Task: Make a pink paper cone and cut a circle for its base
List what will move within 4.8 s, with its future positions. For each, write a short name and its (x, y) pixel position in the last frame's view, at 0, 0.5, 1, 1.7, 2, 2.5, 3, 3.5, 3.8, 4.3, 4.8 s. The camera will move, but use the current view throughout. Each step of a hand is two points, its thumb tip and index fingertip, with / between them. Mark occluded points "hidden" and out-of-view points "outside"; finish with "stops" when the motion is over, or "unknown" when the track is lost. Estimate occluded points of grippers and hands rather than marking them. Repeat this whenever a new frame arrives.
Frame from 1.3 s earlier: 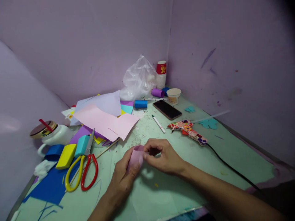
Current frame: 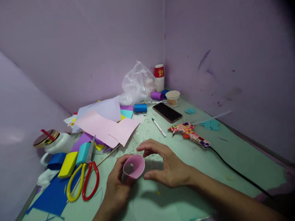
rolled pink paper tube: (134, 167) (134, 166) (134, 165) (134, 162) (135, 157) (134, 162) (135, 166) (135, 169) (137, 166) (136, 169) (134, 157)
left hand: (136, 171)/(133, 159) (141, 169)/(134, 153) (137, 172)/(132, 153) (134, 174)/(130, 155) (120, 161)/(126, 152) (122, 172)/(131, 158) (121, 176)/(132, 161) (122, 176)/(133, 162) (123, 177)/(134, 162) (125, 176)/(135, 163) (127, 167)/(127, 154)
right hand: (143, 180)/(137, 152) (139, 175)/(139, 158) (143, 161)/(138, 153) (144, 159)/(142, 147) (144, 154)/(146, 143) (144, 155)/(144, 144) (140, 171)/(139, 172) (144, 172)/(142, 179) (139, 175)/(141, 175) (141, 177)/(142, 181) (143, 157)/(145, 144)

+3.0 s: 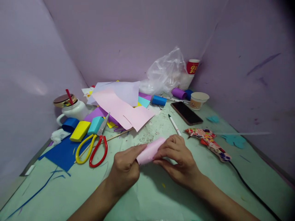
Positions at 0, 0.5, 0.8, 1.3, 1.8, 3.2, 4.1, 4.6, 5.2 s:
rolled pink paper tube: (150, 152) (150, 155) (153, 152) (152, 155) (150, 144) (157, 146) (158, 144) (153, 138) (161, 140)
left hand: (134, 157)/(148, 146) (135, 156)/(148, 148) (136, 158)/(150, 148) (138, 158)/(150, 149) (140, 150)/(143, 138) (151, 154)/(155, 150) (147, 144)/(143, 139) (155, 152)/(153, 159) (151, 146)/(150, 155)
right hand: (155, 158)/(155, 159) (160, 160)/(157, 166) (154, 162)/(156, 162) (156, 164)/(158, 168) (161, 146)/(163, 135) (152, 154)/(151, 144) (161, 145)/(154, 135) (158, 143)/(151, 134) (160, 141)/(157, 140)

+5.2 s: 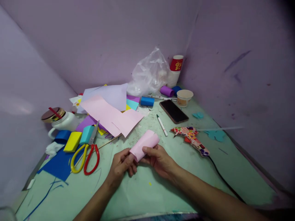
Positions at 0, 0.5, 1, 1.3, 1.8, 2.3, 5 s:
rolled pink paper tube: (144, 145) (140, 156) (147, 131) (151, 133) (146, 145) (145, 153) (153, 137)
scissors with red and yellow handles: (89, 149) (89, 149) (89, 149) (89, 149) (89, 149) (89, 149) (130, 159)
left hand: (134, 154)/(136, 159) (133, 160)/(131, 165) (124, 145)/(122, 138) (130, 143)/(126, 135) (138, 150)/(134, 142) (142, 155)/(143, 155) (132, 148)/(135, 148)
right hand: (142, 148)/(142, 145) (143, 158)/(142, 142) (150, 137)/(154, 125) (151, 138)/(154, 127) (150, 149)/(148, 131) (145, 149)/(144, 136) (159, 137)/(161, 131)

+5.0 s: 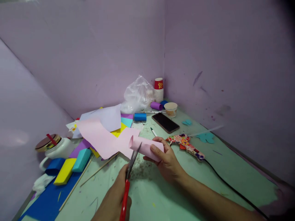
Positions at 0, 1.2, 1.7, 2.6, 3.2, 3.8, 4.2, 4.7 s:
rolled pink paper tube: (147, 148) (150, 175) (151, 177) (153, 144) (150, 155) (140, 165) (133, 155) (141, 156)
scissors with red and yellow handles: (128, 178) hidden hidden (84, 180) (82, 181) stops
right hand: (152, 146)/(154, 141) (143, 171)/(145, 171) (143, 172)/(145, 173) (149, 138)/(149, 139) (144, 148)/(145, 149) (139, 162)/(140, 149) (139, 162)/(141, 156) (146, 156)/(146, 154)

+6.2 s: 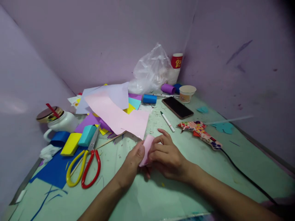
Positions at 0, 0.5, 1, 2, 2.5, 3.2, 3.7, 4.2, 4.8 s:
rolled pink paper tube: (147, 150) (147, 147) (150, 148) (151, 150) (153, 143) (149, 140) (144, 143) (149, 143) (145, 149)
left hand: (148, 144)/(154, 142) (142, 145)/(147, 136) (145, 151)/(148, 138) (149, 153)/(149, 139) (147, 150)/(143, 137) (143, 148)/(143, 152) (136, 148)/(134, 160) (140, 153)/(145, 142) (148, 157)/(151, 149)
right hand: (149, 160)/(149, 164) (153, 147)/(157, 137) (158, 146)/(160, 146) (159, 143)/(155, 142) (163, 136)/(164, 136) (159, 137)/(160, 139) (154, 141)/(157, 143) (154, 138)/(158, 139) (153, 145)/(156, 146)

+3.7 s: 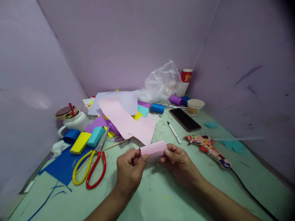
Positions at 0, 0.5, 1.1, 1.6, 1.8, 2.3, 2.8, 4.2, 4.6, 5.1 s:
rolled pink paper tube: (153, 150) (156, 151) (152, 156) (155, 155) (154, 154) (157, 156) (158, 160) (160, 164) (162, 168) (158, 166)
left hand: (144, 153)/(142, 166) (148, 160)/(152, 150) (154, 165)/(158, 158) (152, 163)/(156, 154) (154, 160)/(155, 157) (158, 163)/(156, 166) (165, 170)/(159, 160) (156, 165)/(158, 167) (154, 163)/(153, 172) (154, 164)/(149, 175)
right hand: (163, 150)/(165, 152) (162, 147)/(165, 148) (161, 153)/(164, 155) (164, 156)/(165, 156) (160, 162)/(164, 141) (162, 155)/(164, 147) (165, 150)/(165, 153) (156, 162)/(156, 160) (156, 159)/(157, 159) (157, 156)/(156, 155)

